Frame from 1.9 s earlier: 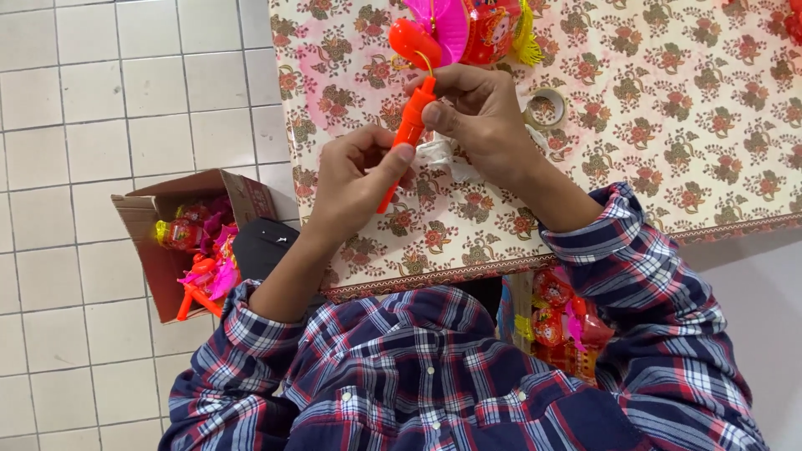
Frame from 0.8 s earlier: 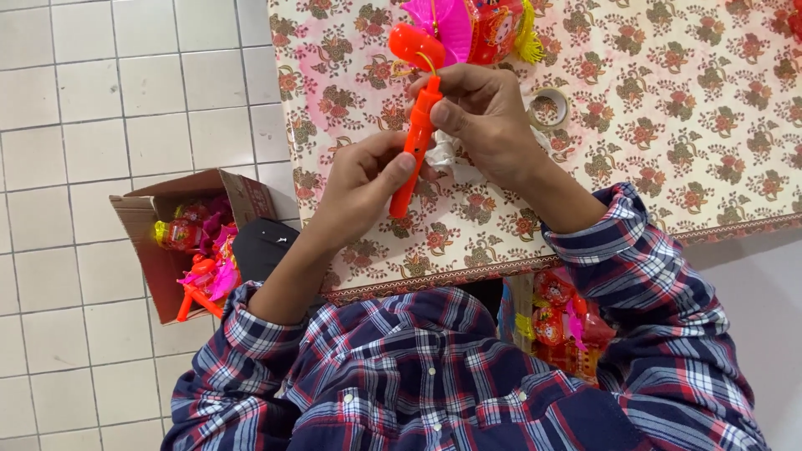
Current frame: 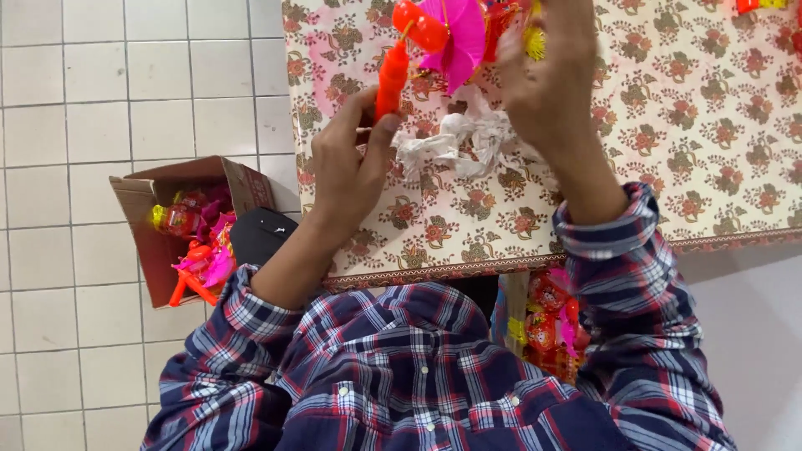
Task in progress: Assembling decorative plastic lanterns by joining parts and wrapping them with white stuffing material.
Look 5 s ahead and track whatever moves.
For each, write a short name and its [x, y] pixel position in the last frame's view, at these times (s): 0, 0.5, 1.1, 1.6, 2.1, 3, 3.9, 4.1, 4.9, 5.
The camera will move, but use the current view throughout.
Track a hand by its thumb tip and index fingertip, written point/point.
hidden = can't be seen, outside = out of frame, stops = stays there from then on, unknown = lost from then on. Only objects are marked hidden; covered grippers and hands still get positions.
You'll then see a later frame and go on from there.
red plastic lantern with pink roof: [486, 30] [486, 35] [482, 70] [493, 68] [496, 67] [480, 35] stops
orange lantern handle tube: [388, 95] [358, 95] [338, 98] [343, 102] [351, 114] [368, 125] [412, 166] [415, 173] [423, 170] [422, 166]
left hand: [394, 117]/[393, 99] [351, 118]/[349, 67] [328, 125]/[346, 91] [337, 124]/[358, 104] [351, 140]/[369, 107] [369, 111]/[376, 111] [429, 161]/[418, 151] [426, 159]/[436, 150] [425, 162]/[437, 148] [433, 167]/[433, 138]
right hand: [514, 28]/outside [470, 56]/outside [552, 54]/[483, 51] [568, 56]/[441, 82] [570, 55]/[447, 76] [454, 66]/outside [415, 126]/[432, 130] [413, 130]/[427, 137] [422, 114]/[437, 131] [424, 115]/[441, 130]

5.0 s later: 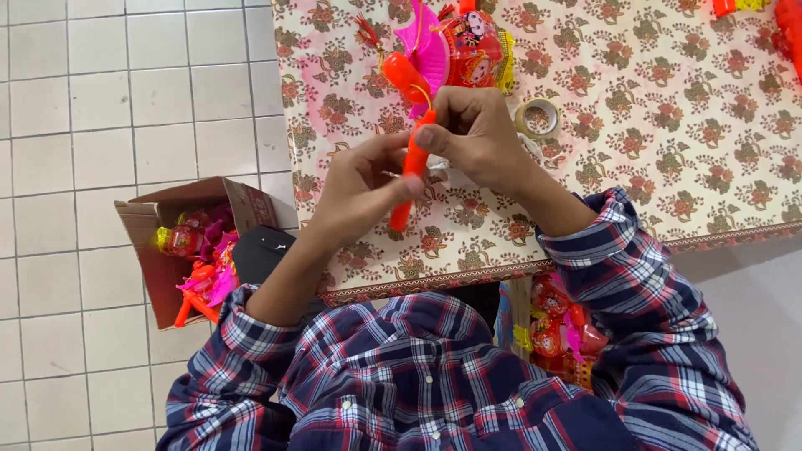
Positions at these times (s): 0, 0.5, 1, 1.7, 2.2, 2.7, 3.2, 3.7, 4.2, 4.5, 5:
orange lantern handle tube: [411, 178] [417, 176] [420, 176] [417, 180] [411, 180] [409, 186] [408, 182] [381, 155] [437, 185] [447, 171] [508, 174]
blue and white battery: hidden hidden hidden hidden hidden hidden hidden [384, 142] [522, 150] [541, 121] [538, 123]
left hand: [422, 178]/[422, 150] [421, 172]/[436, 153] [421, 177]/[425, 160] [424, 183]/[426, 158] [418, 180]/[417, 161] [423, 184]/[420, 168] [416, 175]/[418, 153] [377, 148]/[392, 139] [445, 185]/[449, 187] [449, 180]/[451, 174] [492, 159]/[508, 161]
right hand: [410, 129]/[428, 142] [410, 126]/[421, 138] [413, 124]/[425, 137] [409, 123]/[414, 144] [409, 117]/[411, 150] [409, 118]/[409, 153] [423, 106]/[413, 146] [410, 130]/[415, 104] [540, 141]/[536, 138] [546, 142]/[554, 121] [536, 187]/[500, 184]

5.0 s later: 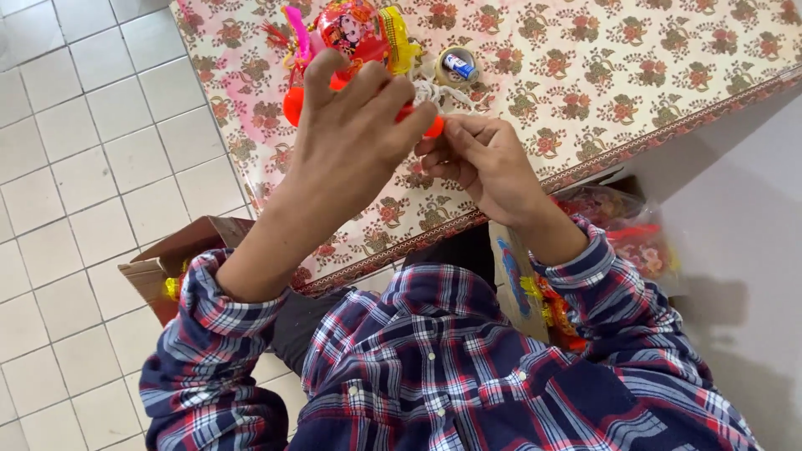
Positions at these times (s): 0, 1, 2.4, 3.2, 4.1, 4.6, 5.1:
orange lantern handle tube: [424, 123] [274, 114] [305, 169] [301, 192] [302, 167] [307, 177] [306, 182]
left hand: [407, 114]/[416, 110] [249, 113]/[289, 109] [294, 168]/[316, 159] [293, 169]/[331, 173] [315, 172]/[316, 161] [301, 164]/[333, 186] [285, 162]/[340, 165]
right hand: [450, 126]/[422, 135] [466, 95]/[464, 69] [312, 127]/[304, 103] [302, 157]/[288, 147] [292, 128]/[289, 121] [303, 120]/[297, 114] [304, 122]/[297, 115]

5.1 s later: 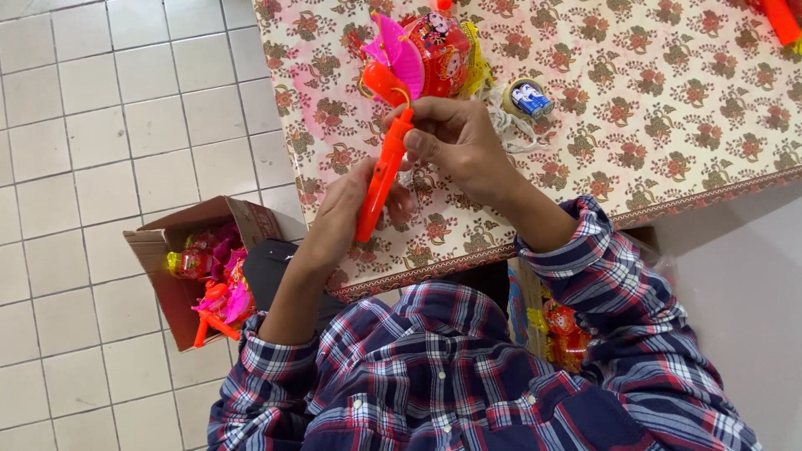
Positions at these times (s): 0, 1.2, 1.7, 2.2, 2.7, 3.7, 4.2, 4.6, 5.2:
red plastic lantern with pink roof: [431, 56] [431, 56] [431, 56] [423, 69] [425, 113] [357, 145] [366, 155] [362, 160] [365, 169]
orange lantern handle tube: [378, 190] [371, 185] [369, 172] [338, 152] [330, 144] [293, 124] [305, 126] [304, 128] [312, 135]
crumpled white cloth: [505, 125] [505, 125] [505, 125] [505, 125] [505, 125] [429, 163] [434, 173] [475, 176] [491, 177]
left hand: [363, 168]/[407, 178] [395, 184]/[356, 192] [389, 179]/[375, 167] [366, 159]/[362, 159] [329, 125]/[351, 109] [291, 136]/[323, 98] [314, 144]/[334, 119] [314, 146]/[334, 121] [330, 152]/[344, 125]
right hand: [397, 133]/[386, 124] [386, 162]/[392, 141] [392, 146]/[403, 140] [421, 97]/[426, 13] [431, 104]/[456, 65] [417, 187]/[417, 176] [449, 181]/[449, 163] [483, 160]/[484, 169] [515, 169]/[501, 174]

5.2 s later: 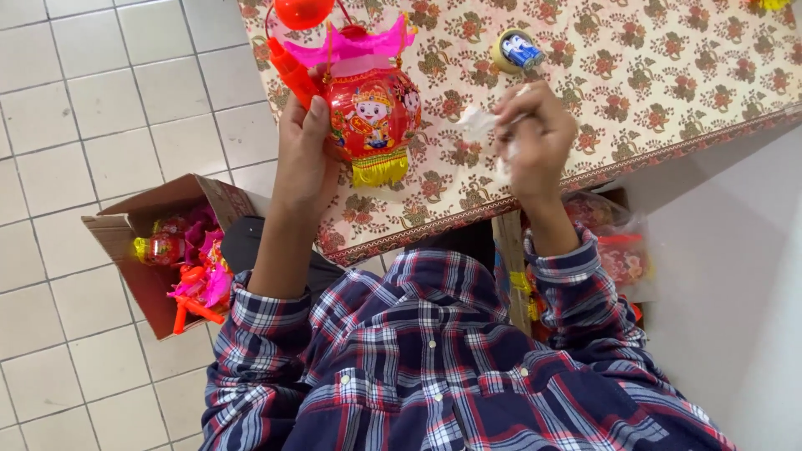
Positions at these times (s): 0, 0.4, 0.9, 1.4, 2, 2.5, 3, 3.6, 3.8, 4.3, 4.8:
red plastic lantern with pink roof: [370, 108] [374, 108] [373, 112] [398, 118] [389, 116] [376, 107] [362, 99] [351, 103] [357, 99] [383, 110] [377, 103]
orange lantern handle tube: [301, 83] [305, 83] [309, 87] [331, 128] [331, 126] [319, 129] [308, 130] [291, 133] [295, 132] [328, 146] [324, 150]
crumpled white cloth: [489, 125] [477, 124] [529, 121] [493, 105] [433, 123] [398, 114] [381, 121] [383, 105] [393, 117] [433, 90] [415, 116]
left hand: [323, 99]/[333, 74] [328, 101]/[337, 73] [332, 103]/[339, 72] [379, 132]/[386, 105] [375, 131]/[379, 95] [366, 128]/[367, 88] [364, 129]/[363, 119] [317, 118]/[320, 93] [315, 117]/[334, 80] [372, 136]/[367, 100] [370, 146]/[363, 130]
right hand: [510, 120]/[497, 123] [458, 157]/[468, 113] [515, 106]/[506, 114] [495, 106]/[504, 87] [430, 114]/[458, 68] [405, 118]/[422, 55] [398, 117]/[417, 54] [389, 111]/[392, 42] [397, 118]/[408, 45] [428, 94]/[441, 21] [415, 114]/[423, 52]

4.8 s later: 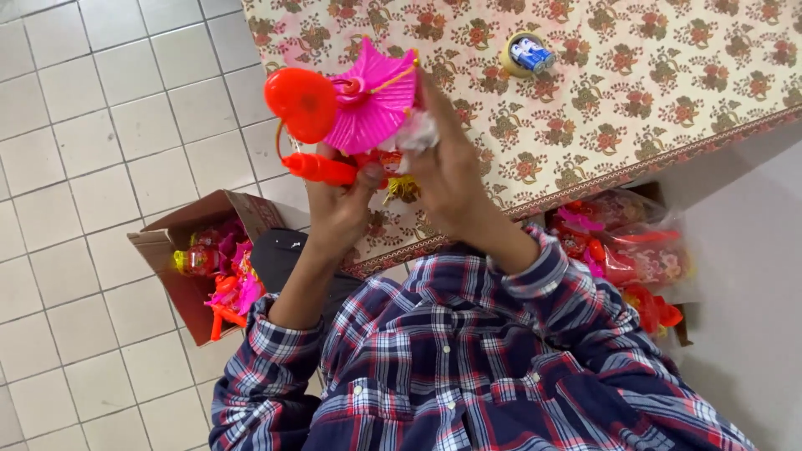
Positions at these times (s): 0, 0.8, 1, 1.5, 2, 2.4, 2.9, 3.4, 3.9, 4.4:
red plastic lantern with pink roof: [380, 123] [380, 114] [378, 114] [407, 135] [389, 114] [388, 111] [418, 134] [401, 138] [375, 131] [349, 111]
orange lantern handle tube: [331, 170] [322, 163] [322, 166] [326, 170] [328, 157] [327, 162] [341, 176] [324, 168] [315, 170] [294, 173]
crumpled white cloth: [416, 134] [419, 135] [393, 158] [461, 99] [416, 140] [417, 133] [442, 125] [462, 118] [425, 147] [396, 142]
left hand: [375, 164]/[368, 148] [357, 156]/[366, 131] [375, 158]/[366, 123] [365, 166]/[377, 148] [366, 146]/[375, 111] [366, 154]/[361, 106] [387, 175]/[391, 134] [360, 161]/[374, 128] [384, 186]/[367, 144] [378, 184]/[377, 166]
right hand: [416, 132]/[422, 70] [433, 137]/[434, 73] [408, 149]/[430, 80] [461, 107]/[412, 83] [420, 138]/[440, 75] [419, 133]/[441, 65] [462, 123]/[421, 67] [464, 135]/[434, 110] [431, 143]/[418, 80] [396, 143]/[407, 65]

